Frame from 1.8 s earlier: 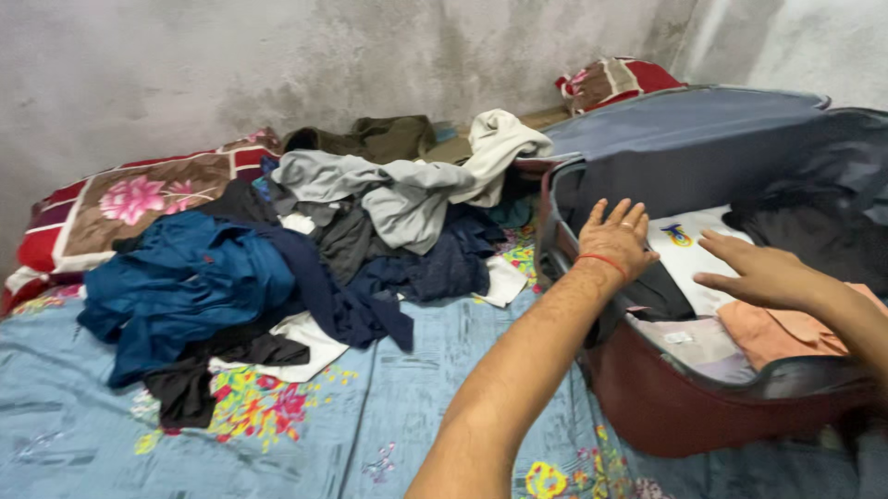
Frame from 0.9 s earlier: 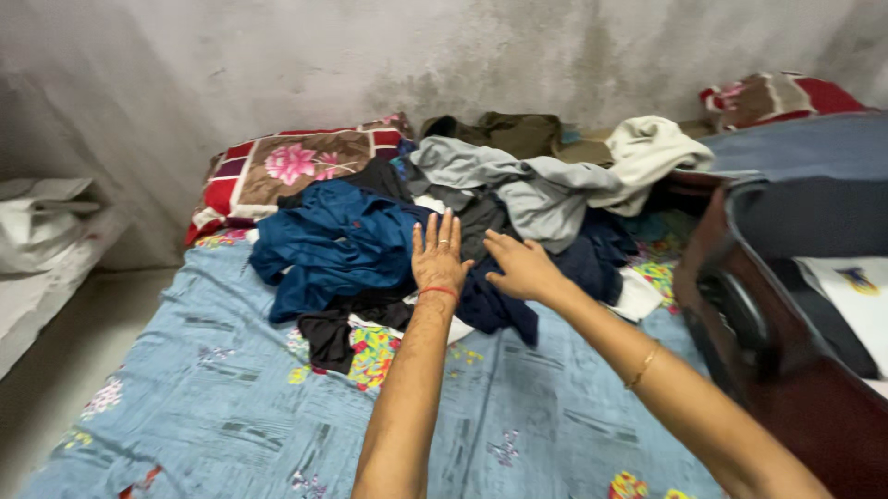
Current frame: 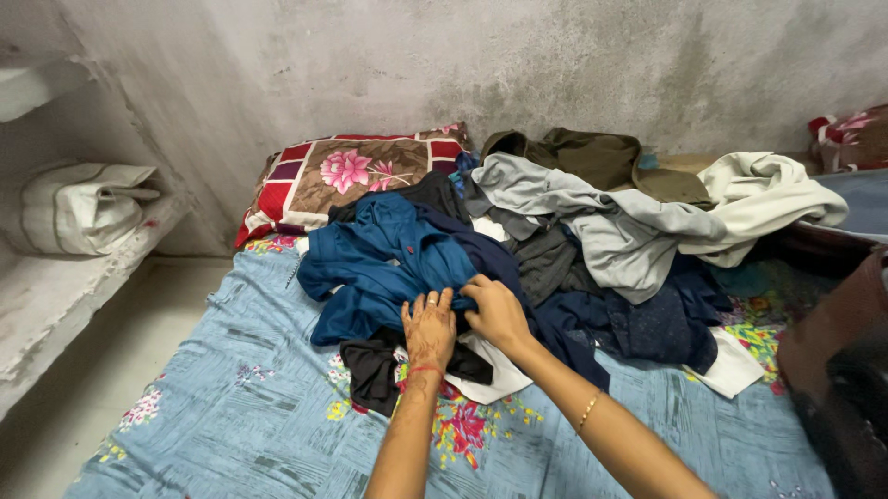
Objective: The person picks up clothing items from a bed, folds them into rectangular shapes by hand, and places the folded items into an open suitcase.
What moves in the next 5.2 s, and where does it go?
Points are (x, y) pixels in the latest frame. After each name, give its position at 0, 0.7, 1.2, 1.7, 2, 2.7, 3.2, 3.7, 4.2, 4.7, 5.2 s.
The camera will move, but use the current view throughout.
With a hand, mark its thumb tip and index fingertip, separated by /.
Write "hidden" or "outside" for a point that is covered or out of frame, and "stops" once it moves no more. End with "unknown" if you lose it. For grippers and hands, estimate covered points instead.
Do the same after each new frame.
teal blue track pants: (388, 266) (545, 415) (641, 455) (683, 451) (684, 447) (674, 438) (661, 461) (627, 468) (596, 454) (611, 459) (637, 472)
left hand: (450, 312)/(447, 291) (636, 495)/(630, 465) (526, 461)/(542, 438) (509, 441)/(497, 387) (511, 430)/(481, 385) (509, 425)/(487, 388) (460, 444)/(438, 402) (384, 463)/(367, 415) (385, 426)/(368, 411) (378, 419)/(367, 418) (377, 422)/(365, 419)
right hand: (471, 314)/(464, 292) (720, 464)/(707, 437) outside/(719, 478) outside outside (550, 391)/(577, 339) (517, 393)/(526, 369) (491, 327)/(493, 296) (408, 426)/(401, 392) (467, 442)/(457, 440) (528, 422)/(527, 428)

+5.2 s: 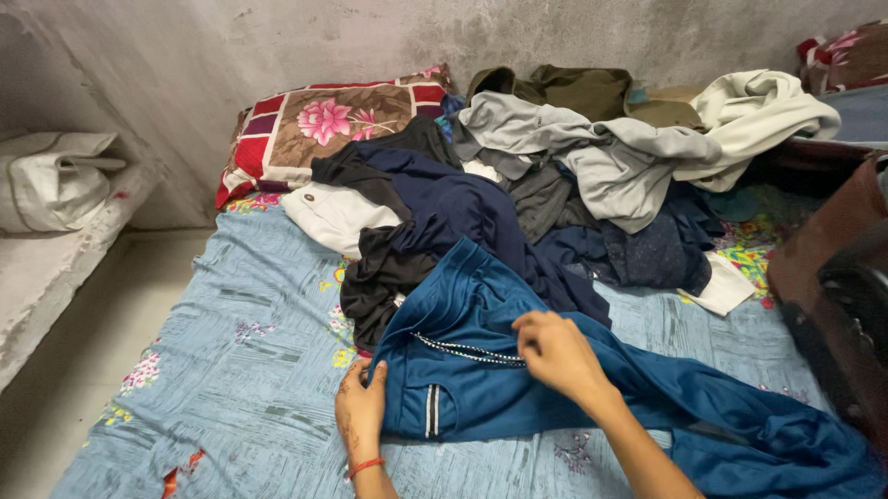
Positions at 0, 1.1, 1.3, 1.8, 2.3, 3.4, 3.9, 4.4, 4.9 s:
teal blue track pants: (631, 385) (598, 370) (591, 376) (592, 375) (598, 374) (597, 385) (596, 387) (596, 379) (594, 378)
left hand: (383, 364)/(371, 363) (390, 427)/(384, 378) (392, 419)/(384, 374) (402, 368)/(414, 382) (365, 344)/(392, 337) (396, 374)/(370, 329) (407, 370)/(383, 335) (450, 369)/(423, 342) (450, 371)/(424, 344)
right hand: (529, 345)/(528, 351) (432, 276)/(441, 263) (414, 365)/(423, 344) (452, 309)/(460, 296) (450, 352)/(446, 332) (408, 463)/(395, 434) (655, 464)/(653, 431) (796, 429)/(751, 384) (713, 479)/(703, 448)

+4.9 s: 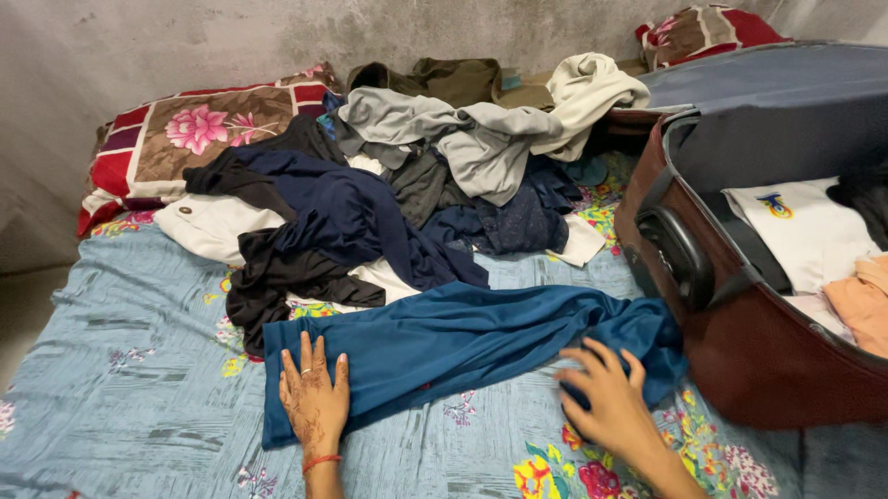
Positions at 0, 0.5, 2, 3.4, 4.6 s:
teal blue track pants: (472, 340) (469, 342) (473, 344) (473, 336) (461, 365)
left hand: (344, 359)/(317, 339) (326, 364)/(312, 347) (279, 381)/(287, 356) (299, 431)/(302, 396) (269, 360)/(245, 346)
right hand: (571, 404)/(560, 380) (547, 392)/(540, 376) (516, 322)/(511, 310) (531, 367)/(519, 351) (556, 335)/(565, 324)

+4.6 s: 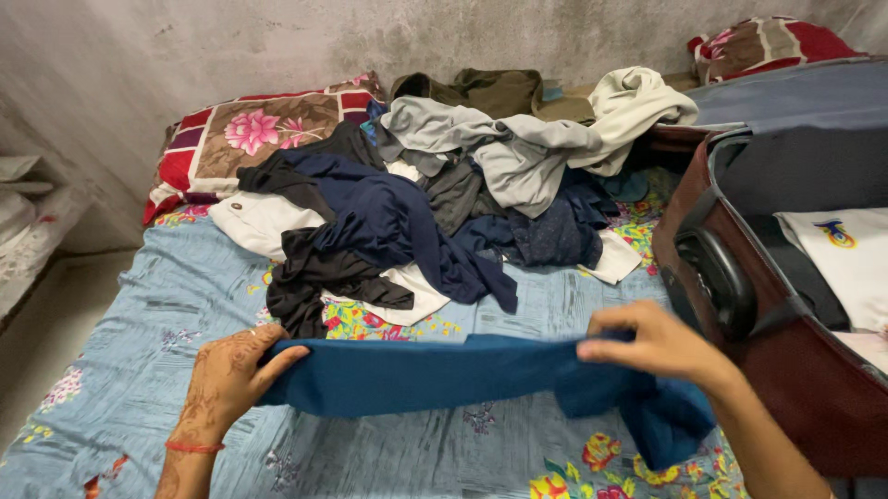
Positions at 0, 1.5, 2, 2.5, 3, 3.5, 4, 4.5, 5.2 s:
teal blue track pants: (486, 374) (482, 277) (472, 380) (465, 395) (453, 402) (469, 390) (457, 391) stops
left hand: (302, 351)/(281, 336) (256, 329)/(264, 308) (220, 463)/(241, 444) (256, 457)/(273, 424) (354, 392)/(340, 352) (406, 385)/(397, 348) (568, 411)/(559, 362) (590, 404)/(576, 376) (590, 403)/(571, 359)
right hand: (586, 353)/(597, 343) (623, 296)/(620, 282) (579, 451)/(574, 432) (517, 433)/(516, 422) (455, 374)/(464, 328) (621, 325)/(637, 321) (688, 338)/(681, 345) (713, 383)/(729, 365) (618, 307)/(627, 320)

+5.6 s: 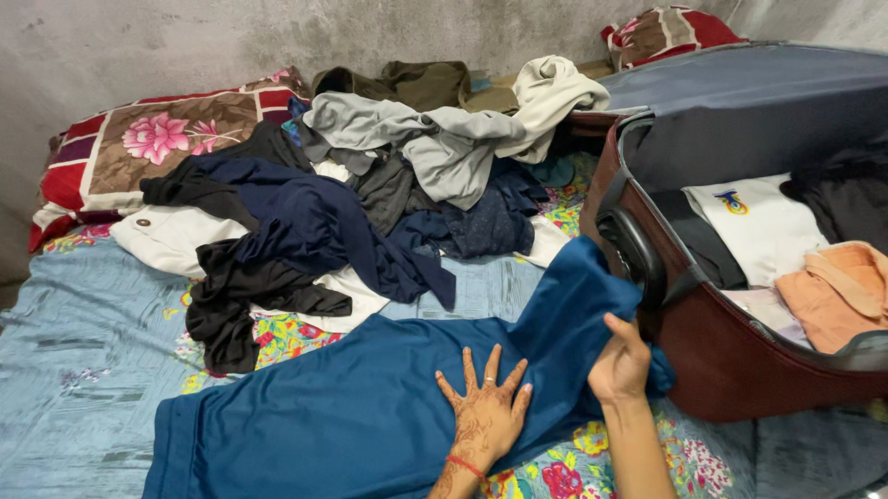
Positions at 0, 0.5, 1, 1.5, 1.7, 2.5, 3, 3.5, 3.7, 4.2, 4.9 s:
left hand: (527, 391)/(522, 365) (365, 376)/(363, 357) (429, 380)/(416, 366) (286, 431)/(252, 425) (275, 422)/(260, 402) (283, 438)/(275, 390) (283, 441)/(276, 389) (276, 435)/(269, 392) (263, 420)/(251, 403) (510, 320)/(486, 315) (520, 323)/(511, 311)
right hand: (610, 317)/(610, 283) (455, 443)/(410, 428) (450, 467)/(418, 440) (462, 460)/(410, 444) (472, 455)/(418, 443) (506, 354)/(494, 343) (488, 330)/(497, 323) (505, 330)/(511, 323) (531, 396)/(534, 378) (543, 437)/(542, 417) (573, 446)/(566, 431)

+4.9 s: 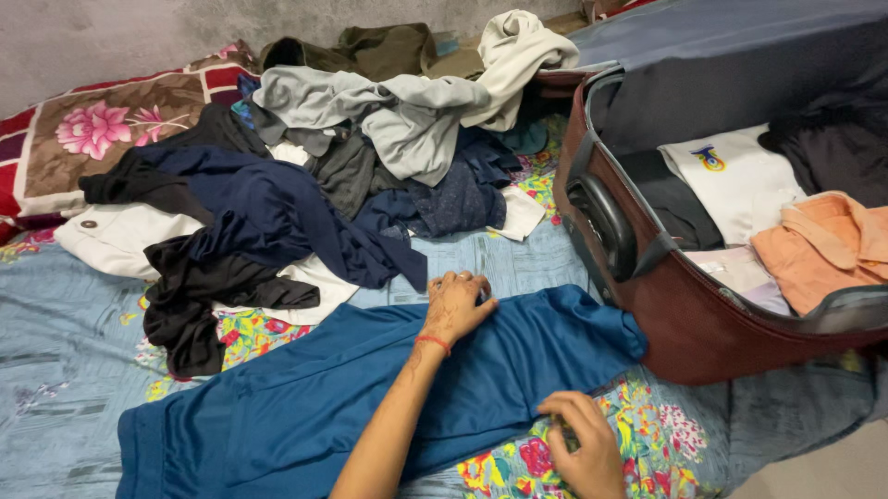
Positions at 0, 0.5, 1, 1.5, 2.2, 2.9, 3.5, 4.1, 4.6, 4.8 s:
teal blue track pants: (382, 395) (373, 390) (369, 393) (370, 392) (363, 390) (357, 393) (373, 395) (385, 403) (373, 407) (373, 407)
left hand: (494, 303)/(485, 291) (493, 295)/(490, 290) (493, 295)/(496, 281) (494, 294)/(495, 276) (491, 298)/(493, 271) (473, 303)/(470, 293) (490, 303)/(482, 289) (378, 382)/(372, 367) (315, 416)/(289, 375) (317, 416)/(287, 373)
right hand: (551, 425)/(544, 411) (532, 422)/(534, 407) (529, 427)/(526, 413) (530, 429)/(531, 411) (536, 436)/(530, 422) (523, 427)/(514, 402) (532, 428)/(529, 410) (455, 422)/(449, 364) (454, 446)/(446, 364) (460, 416)/(460, 360)

